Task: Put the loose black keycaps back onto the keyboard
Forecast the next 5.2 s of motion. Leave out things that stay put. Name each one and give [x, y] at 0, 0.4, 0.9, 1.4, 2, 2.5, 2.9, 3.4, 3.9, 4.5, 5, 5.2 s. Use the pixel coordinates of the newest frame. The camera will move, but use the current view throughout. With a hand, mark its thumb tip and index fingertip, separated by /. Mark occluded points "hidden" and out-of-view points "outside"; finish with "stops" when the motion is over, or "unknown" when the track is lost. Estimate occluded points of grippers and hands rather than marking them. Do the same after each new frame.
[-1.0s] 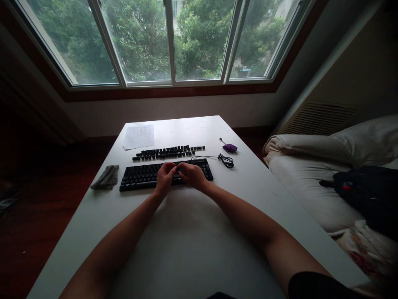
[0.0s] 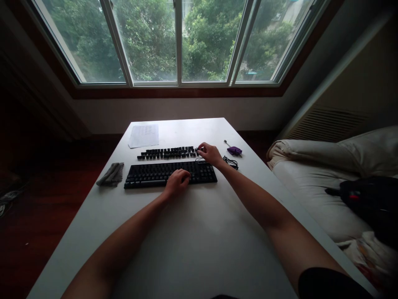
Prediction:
right hand: [199, 151]/[199, 149] [202, 155]/[202, 152] [202, 155]/[201, 151] [195, 156]/[195, 157] [195, 154]/[196, 154] [209, 143]/[202, 149] [214, 142]/[205, 147] [220, 140]/[209, 149] [211, 142]/[205, 151] [216, 149]/[211, 154] [219, 149]/[215, 154] [220, 149]/[216, 154]

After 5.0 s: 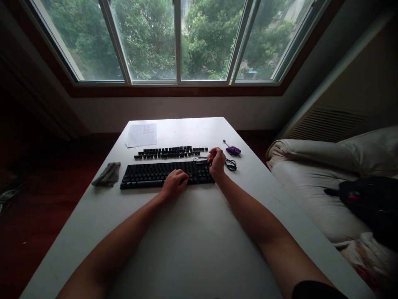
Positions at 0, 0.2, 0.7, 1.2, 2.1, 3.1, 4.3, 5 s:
wire keycap puller: hidden hidden [214, 158] [195, 170] [193, 170] [186, 169] hidden hidden
left hand: [187, 180]/[189, 181] [187, 180]/[189, 181] [187, 180]/[189, 181] [187, 179]/[189, 172] [187, 177]/[188, 173] [182, 173]/[181, 169] [186, 180]/[189, 176] [186, 180]/[190, 178]
right hand: [217, 148]/[212, 154] [218, 148]/[213, 153] [222, 145]/[218, 150] [203, 152]/[198, 159] [202, 154]/[196, 161] [186, 172]/[185, 168] [204, 153]/[205, 150] [204, 154]/[203, 150]

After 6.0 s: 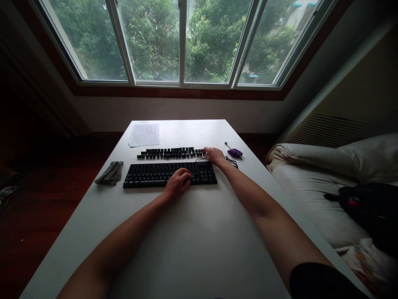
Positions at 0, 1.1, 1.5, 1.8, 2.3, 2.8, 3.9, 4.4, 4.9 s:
right hand: [205, 155]/[204, 152] [208, 165]/[211, 165] [209, 166]/[210, 167] [214, 161]/[215, 161] [212, 161]/[213, 161] [220, 158]/[217, 155] [220, 154]/[220, 157] [220, 157]/[220, 162] [222, 157]/[221, 161]

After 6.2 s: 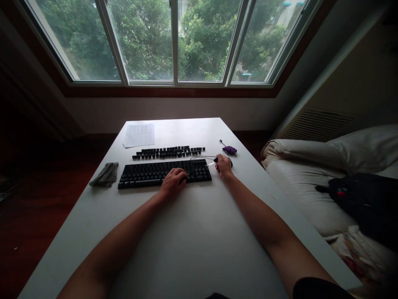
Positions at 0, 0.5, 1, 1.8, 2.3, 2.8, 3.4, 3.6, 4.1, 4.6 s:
wire keycap puller: hidden [210, 162] [207, 162] [207, 161] [205, 160] [207, 160] [209, 160] [210, 159] [213, 158] [195, 170]
black keycap: hidden hidden hidden hidden hidden hidden hidden hidden [208, 163] [188, 171]
left hand: [185, 180]/[188, 178] [185, 180]/[188, 178] [185, 180]/[188, 177] [185, 180]/[188, 177] [185, 181]/[187, 172] [186, 182]/[183, 169] [186, 182]/[184, 169] [186, 182]/[184, 169] [187, 184]/[185, 171] [186, 176]/[184, 175]

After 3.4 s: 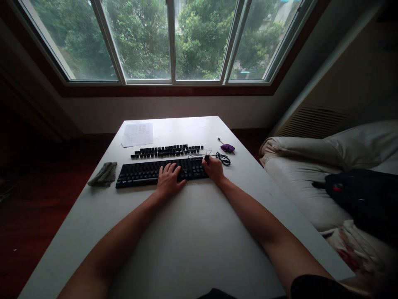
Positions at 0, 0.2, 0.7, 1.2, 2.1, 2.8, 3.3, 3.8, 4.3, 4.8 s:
wire keycap puller: [207, 158] [208, 157] [211, 156] [193, 168] [192, 165] [191, 168] [194, 167] [205, 149] [205, 148] [204, 144]
black keycap: hidden hidden [206, 161] [187, 170] [188, 167] [186, 168] [189, 166] [201, 148] [201, 151] [201, 151]
left hand: [185, 180]/[182, 167] [185, 180]/[182, 167] [186, 183]/[184, 170] [184, 174]/[182, 173] [183, 173]/[183, 174] [183, 173]/[184, 174] [183, 175]/[185, 173] [184, 178]/[186, 178] stops
right hand: [204, 160]/[205, 163] [205, 159]/[206, 162] [205, 157]/[204, 159] [189, 170]/[187, 167] [190, 167]/[190, 170] [187, 173]/[187, 172] [191, 167]/[191, 167] [205, 151]/[206, 154] [203, 153]/[205, 154] [206, 148]/[207, 150]

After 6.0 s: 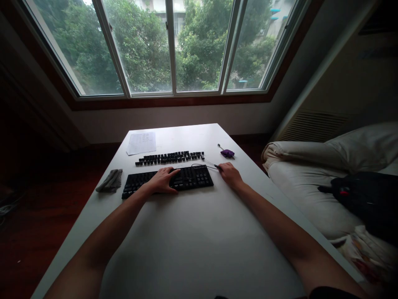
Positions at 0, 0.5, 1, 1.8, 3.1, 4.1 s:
wire keycap puller: [216, 167] [217, 175] [209, 185] [216, 184] [142, 167] [130, 168]
coiled black keyboard cable: [224, 179] [223, 193] [201, 201] [221, 204] [211, 196] [211, 196]
right hand: [220, 169]/[218, 169] [215, 177]/[215, 183] [207, 188]/[209, 195] [217, 190]/[219, 195] [143, 174]/[141, 164] [129, 172]/[130, 172]

